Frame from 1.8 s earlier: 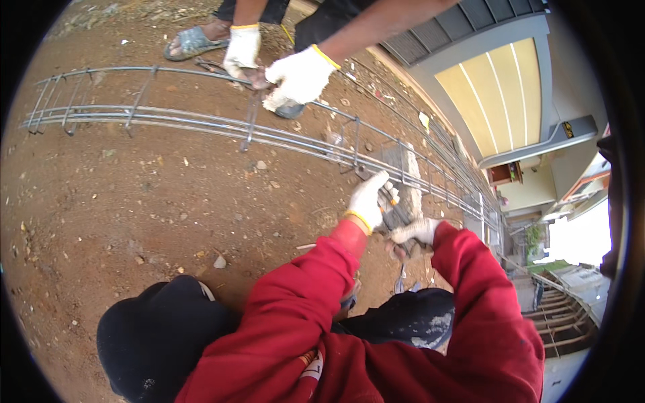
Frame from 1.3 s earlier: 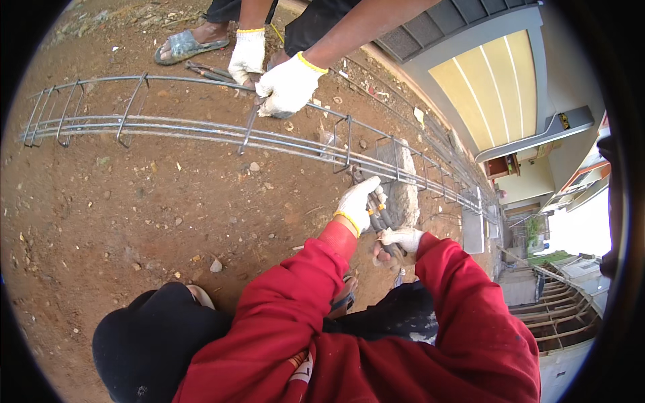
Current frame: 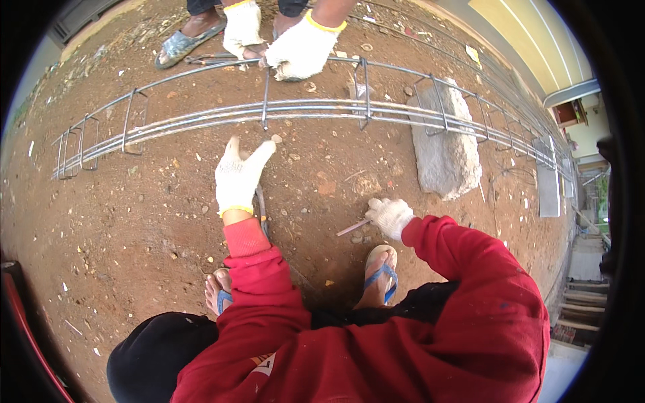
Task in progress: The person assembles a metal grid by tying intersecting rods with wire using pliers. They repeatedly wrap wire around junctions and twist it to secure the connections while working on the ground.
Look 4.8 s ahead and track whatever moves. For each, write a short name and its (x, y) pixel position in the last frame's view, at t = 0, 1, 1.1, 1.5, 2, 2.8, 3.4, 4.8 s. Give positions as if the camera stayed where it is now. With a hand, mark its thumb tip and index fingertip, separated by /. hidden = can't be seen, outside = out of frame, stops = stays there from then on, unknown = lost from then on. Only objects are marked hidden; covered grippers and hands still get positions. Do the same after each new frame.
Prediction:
thin pink stick: (354, 228) (291, 105) (288, 106) (290, 113) (175, 90) (188, 122) (189, 122) (113, 126)
rectangular steel stirrup: (266, 99) (267, 89) (267, 91) (265, 94) (257, 119) stops
rectangular steel stirrup: (133, 121) (133, 121) (133, 121) (133, 121) (133, 121) (164, 109) (173, 99) (193, 130)
left hand: (273, 147)/(232, 142) (263, 120)/(271, 116) (264, 120)/(272, 115) (269, 121)/(276, 117) (121, 126)/(140, 124) (157, 118)/(167, 119) (160, 117)/(175, 115) (83, 144)/(110, 139)
right hand: (377, 224)/(370, 215) (332, 117)/(320, 99) (333, 120)/(321, 103) (333, 120)/(326, 106) (218, 94)/(230, 84) (227, 124)/(226, 110) (227, 121)/(231, 107) (148, 116)/(150, 100)

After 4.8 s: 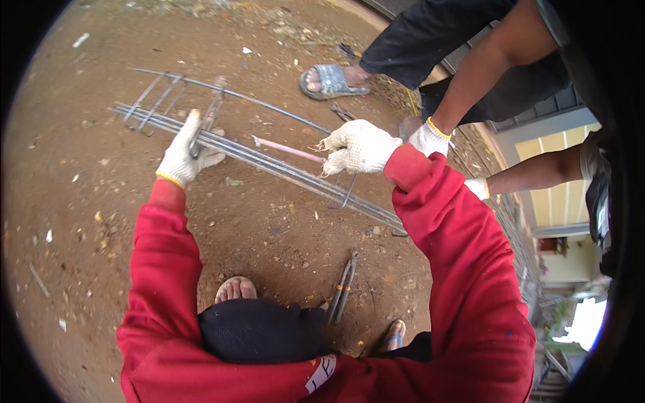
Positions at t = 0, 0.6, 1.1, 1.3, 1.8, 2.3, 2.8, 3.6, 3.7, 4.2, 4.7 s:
thin pink stick: (289, 150) (291, 172) (293, 172) (293, 170) (286, 186) (215, 139) (208, 138) (213, 118) (219, 117) (383, 293) (378, 300)
rectangular steel stirrup: (207, 121) (251, 122) (267, 142) (274, 144) stops
rectangular steel stirrup: (160, 104) (160, 104) (160, 104) (160, 104) (174, 99) (202, 101) (195, 101) (191, 102) (191, 110) stops
left hand: (193, 112)/(213, 123) (246, 139)/(256, 136) (252, 136)/(261, 140) (158, 149)/(158, 155) (168, 101)/(179, 101) (198, 112)/(203, 111) (190, 110)/(194, 107) (180, 111)/(191, 108) (163, 117)/(178, 120) (101, 122)/(103, 98) (377, 283)/(369, 278)
right hand: (326, 168)/(324, 145) (328, 197)/(321, 177) (324, 199)/(330, 185) (330, 196)/(330, 182) (337, 180)/(334, 160) (250, 157)/(247, 146) (239, 155)/(243, 143) (243, 162)/(257, 145) (251, 171)/(254, 148) (393, 319)/(396, 310) (360, 276)/(346, 291)

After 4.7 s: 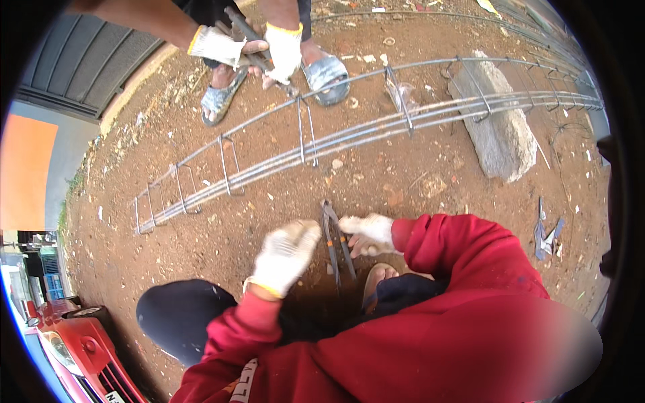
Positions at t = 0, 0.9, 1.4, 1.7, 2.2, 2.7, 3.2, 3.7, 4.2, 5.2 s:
metal pliers with orange-banded handles: (336, 239) (340, 245) (277, 241) (257, 248) stops
thin pink stick: (395, 232) (393, 253) stops
thin tie wire: hidden hidden (352, 253) (287, 241) (269, 248) (238, 199) (285, 203) hidden hidden hidden
left hand: (316, 231)/(316, 228) (321, 237)/(336, 245) (268, 239)/(266, 239) (263, 223)/(291, 214) (196, 211)/(201, 229) (201, 206)/(220, 227) (252, 219)/(274, 217) (333, 228)/(343, 221) (347, 227)/(350, 227) (289, 185)/(292, 178)
right hand: (341, 222)/(350, 242) (327, 309)/(333, 322) (363, 262)/(356, 276) (338, 286)/(344, 304) (309, 275)/(322, 287) (270, 209)/(252, 158) (291, 169)/(283, 156) (332, 179)/(333, 183) (346, 185)/(328, 180) (341, 138)/(330, 114)

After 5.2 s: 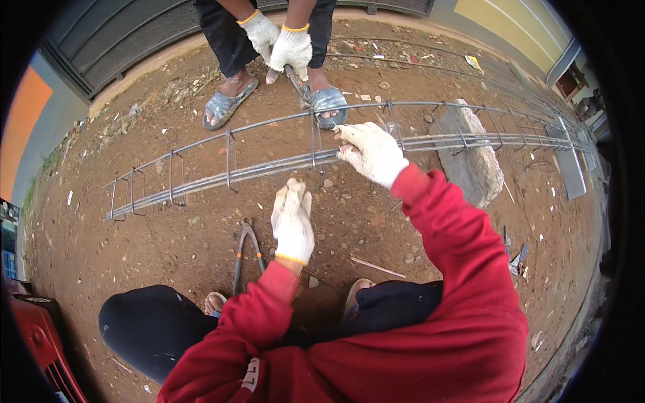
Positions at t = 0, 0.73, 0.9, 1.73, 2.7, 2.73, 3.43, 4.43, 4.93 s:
thin tie wire: hidden (301, 189) (302, 189) (319, 189) (322, 182) (322, 182) (323, 171) (322, 168) (327, 179)
long steel rebar rod: (292, 170) (281, 179) (287, 174) stops
left hand: (290, 189)/(293, 185) (291, 177)/(294, 170) (290, 179)/(295, 171) (317, 207)/(319, 201) (313, 187)/(313, 179) (314, 185)/(314, 178) (328, 175)/(326, 169) (329, 176)/(330, 174) (329, 182)/(330, 178)
right hand: (344, 154)/(339, 132) (333, 146)/(332, 135) (335, 146)/(335, 132) (326, 185)/(332, 185) (326, 184)/(332, 183) (327, 183)/(332, 183) (331, 168)/(341, 160) (318, 158)/(315, 145) (348, 199)/(333, 193)

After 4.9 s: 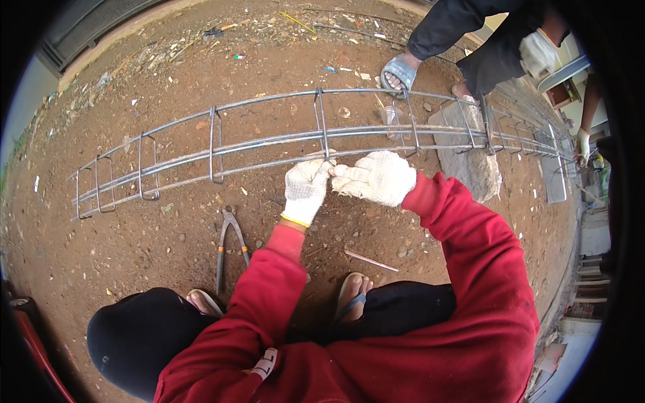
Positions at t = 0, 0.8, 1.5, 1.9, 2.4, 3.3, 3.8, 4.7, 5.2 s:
thin tie wire: (328, 166) (327, 158) (333, 160) (330, 163) (330, 165) (327, 176) (326, 179) (331, 180) (330, 164)
left hand: (328, 169)/(329, 164) (330, 162)/(329, 161) (334, 168)/(333, 168) (334, 165)/(332, 166) (336, 169)/(333, 169) (318, 181)/(321, 175) (325, 178)/(338, 162) (333, 169)/(340, 160) (330, 172)/(340, 167)
right hand: (352, 191)/(335, 183) (339, 153)/(347, 147) (346, 152)/(336, 150) (346, 151)/(342, 147) (339, 142)/(348, 140) (334, 186)/(337, 181) (336, 181)/(337, 168) (327, 217)/(337, 206) (341, 158)/(347, 165)

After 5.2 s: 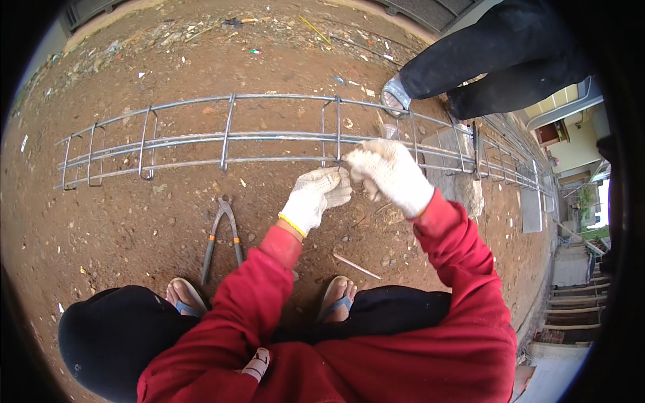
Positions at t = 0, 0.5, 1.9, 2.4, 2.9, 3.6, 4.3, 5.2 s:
metal pliers with orange-banded handles: (224, 237) (224, 237) (224, 237) (223, 236) (246, 291) (350, 209) (368, 197) (375, 216)
left hand: (334, 175)/(343, 172) (318, 168)/(329, 169) (191, 161)/(187, 173) (197, 235)/(189, 233) (108, 369)/(86, 335) (345, 219)/(343, 205) (356, 204)/(362, 193) (358, 211)/(367, 204)
right hand: (354, 162)/(356, 170) (357, 184)/(357, 177) (281, 231)/(275, 242) (288, 299)/(299, 303) (343, 284)/(337, 202) (357, 250)/(371, 239) (377, 225)/(385, 227) (369, 251)/(368, 247)

